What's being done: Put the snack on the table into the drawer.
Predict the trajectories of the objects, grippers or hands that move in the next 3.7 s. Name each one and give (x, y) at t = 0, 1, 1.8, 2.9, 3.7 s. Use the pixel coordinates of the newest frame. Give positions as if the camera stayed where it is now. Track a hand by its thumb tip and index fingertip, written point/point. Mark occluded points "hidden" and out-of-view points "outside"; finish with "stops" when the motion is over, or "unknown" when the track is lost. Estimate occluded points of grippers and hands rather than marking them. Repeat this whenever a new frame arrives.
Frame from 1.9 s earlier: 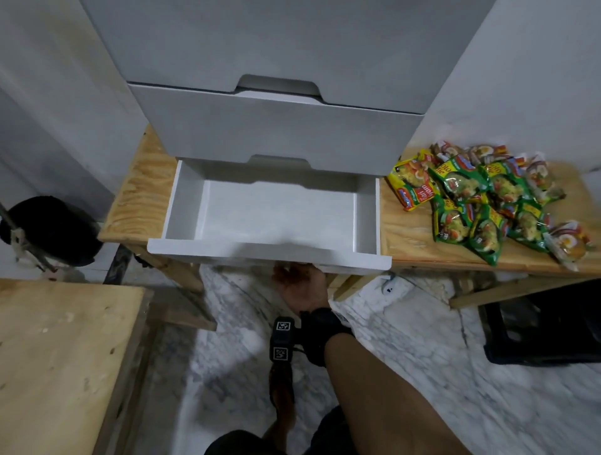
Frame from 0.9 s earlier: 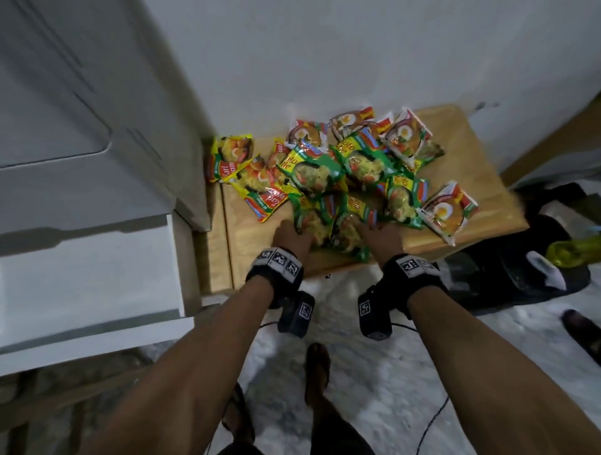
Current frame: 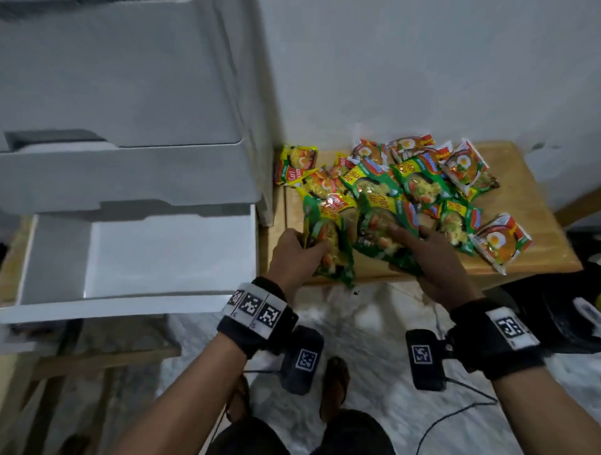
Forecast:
green noodle packet: (329, 242) (104, 260) (89, 262) hidden (98, 273)
green noodle packet: (385, 230) (146, 260) (146, 272) stops
green noodle packet: (371, 181) (371, 181) (371, 181) (370, 184) (356, 194)
green noodle packet: (456, 225) (456, 225) (456, 225) (454, 217) (458, 212)
left hand: (330, 239)/(314, 240) (84, 266)/(71, 266) (91, 255)/(82, 252) (391, 185)/(361, 203) (360, 194)/(352, 197)
right hand: (391, 224)/(387, 227) (132, 261)/(159, 257) (143, 260)/(153, 262) (443, 217)/(477, 215) (445, 199)/(494, 193)

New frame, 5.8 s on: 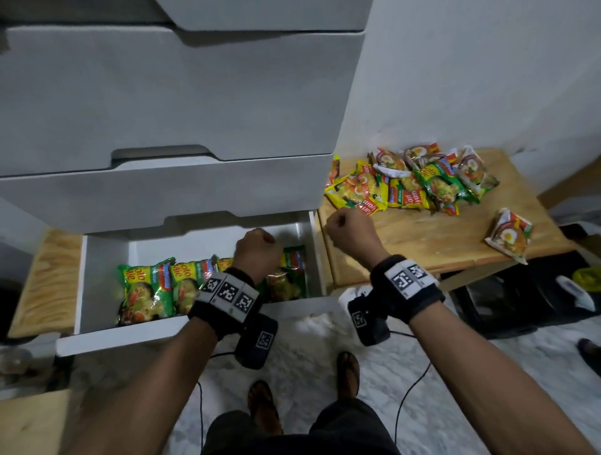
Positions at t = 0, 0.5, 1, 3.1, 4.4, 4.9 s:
yellow noodle packet: (347, 192) (351, 194) (343, 198) (151, 247) stops
yellow noodle packet: (408, 192) (408, 187) (406, 187) (195, 239) stops
left hand: (278, 244)/(276, 241) (375, 198)/(347, 216) (370, 197)/(347, 216) (139, 255)/(126, 247) (416, 183)/(422, 189) (446, 153)/(428, 155)
right hand: (332, 226)/(328, 233) (405, 190)/(430, 199) (404, 186)/(409, 194) (199, 234)/(224, 231) (461, 173)/(464, 175) (473, 157)/(479, 167)

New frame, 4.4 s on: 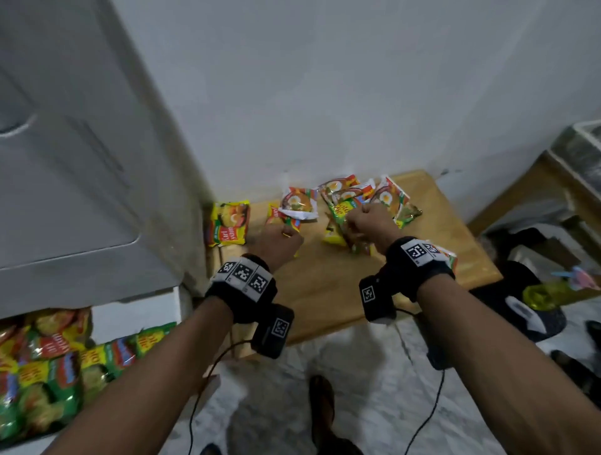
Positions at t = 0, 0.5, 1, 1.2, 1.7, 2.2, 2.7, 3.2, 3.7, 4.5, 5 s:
white and red noodle packet: (355, 193) (362, 188) (362, 187) (352, 187) (245, 260) (29, 386) (92, 318) (96, 320) (100, 324) stops
white and red noodle packet: (389, 197) (388, 192) (389, 196) (386, 192) (302, 241) (120, 361) (140, 311) (153, 308) (148, 313) stops
left hand: (298, 238)/(299, 247) (356, 188)/(341, 191) (360, 194)/(347, 194) (352, 185)/(330, 182) (244, 261)/(224, 250) (25, 388)/(11, 380) (82, 324)/(86, 321) (84, 326)/(89, 321) (65, 334)/(71, 326) (289, 237)/(282, 239) (306, 231)/(275, 232)
right hand: (349, 221)/(350, 224) (382, 191)/(394, 199) (379, 197)/(387, 204) (380, 190)/(389, 199) (306, 233)/(309, 239) (118, 360)/(131, 358) (140, 308)/(168, 287) (152, 320)/(170, 306) (137, 326)/(131, 333) (328, 238)/(343, 224) (339, 237)/(344, 216)

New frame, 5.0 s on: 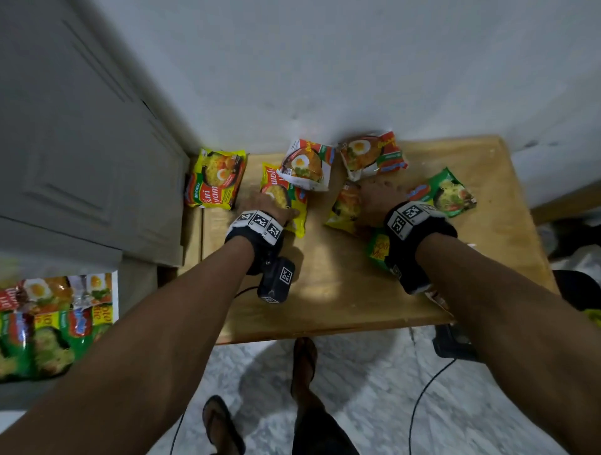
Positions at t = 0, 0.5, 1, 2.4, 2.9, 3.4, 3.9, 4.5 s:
yellow noodle packet: (285, 197) (261, 216) (112, 333) outside outside stops
yellow noodle packet: (347, 208) (348, 172) (197, 312) outside stops
green noodle packet: (381, 249) (381, 249) (381, 249) (381, 249) (381, 249) (381, 249) (398, 258) (380, 261)
green noodle packet: (445, 194) (445, 194) (445, 194) (445, 194) (445, 194) (445, 194) (437, 199) (431, 200)
left hand: (307, 208)/(271, 199) (268, 223)/(250, 224) (99, 349)/(118, 332) outside outside (230, 275)/(229, 255) (388, 273)/(379, 226) (382, 273)/(358, 244)
right hand: (351, 221)/(364, 192) (344, 204)/(358, 166) (171, 308)/(196, 292) outside outside (355, 263)/(353, 277) (432, 195)/(442, 206) (414, 203)/(427, 213)

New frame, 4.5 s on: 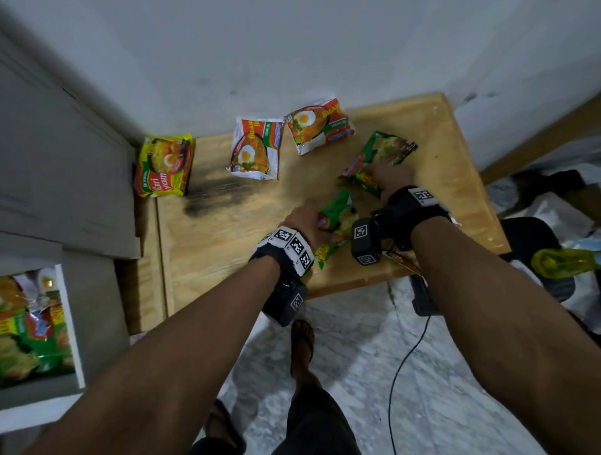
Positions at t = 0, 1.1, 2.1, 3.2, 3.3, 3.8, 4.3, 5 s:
green noodle packet: (333, 225) outside outside hidden hidden hidden hidden outside
green noodle packet: (378, 161) outside outside outside stops
white and red noodle packet: (318, 125) (318, 125) (318, 125) (318, 125) (318, 125) (327, 122) (333, 131) (215, 234)
white and red noodle packet: (432, 221) (432, 221) (432, 221) (432, 221) (432, 221) (409, 223) (413, 221) (308, 240)
left hand: (336, 236)/(313, 212) outside outside (250, 240)/(245, 241) (290, 213)/(282, 209) (323, 142)/(306, 122) (339, 147)/(303, 118) (200, 236)/(195, 224)
right hand: (360, 166)/(376, 175) outside outside (347, 250)/(358, 249) (373, 233)/(395, 219) (401, 210)/(442, 214) (399, 203)/(449, 207) (271, 221)/(286, 233)

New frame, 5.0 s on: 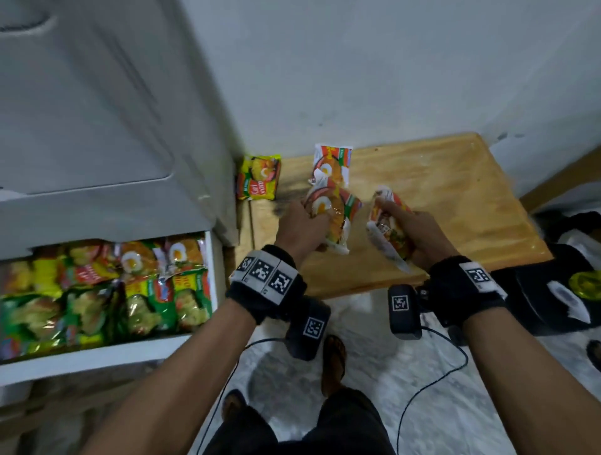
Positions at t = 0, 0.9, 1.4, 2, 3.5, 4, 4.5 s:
white and red noodle packet: (331, 212) (103, 269) (125, 258) (135, 259) stops
white and red noodle packet: (391, 228) (166, 260) (178, 252) stops
yellow noodle packet: (259, 177) (259, 177) (259, 177) (259, 177) (273, 179) (284, 186) (296, 194)
white and red noodle packet: (332, 164) (332, 164) (332, 164) (332, 164) (331, 167) (345, 189) (346, 194)
left hand: (332, 206)/(318, 204) (104, 275)/(99, 271) (123, 253)/(118, 263) (108, 262)/(106, 260) (286, 180)/(258, 190) unknown
right hand: (376, 203)/(378, 219) (141, 262)/(162, 260) (178, 250)/(192, 238) (178, 262)/(175, 258) (323, 173)/(348, 172) (341, 194)/(364, 193) (342, 199)/(364, 198)

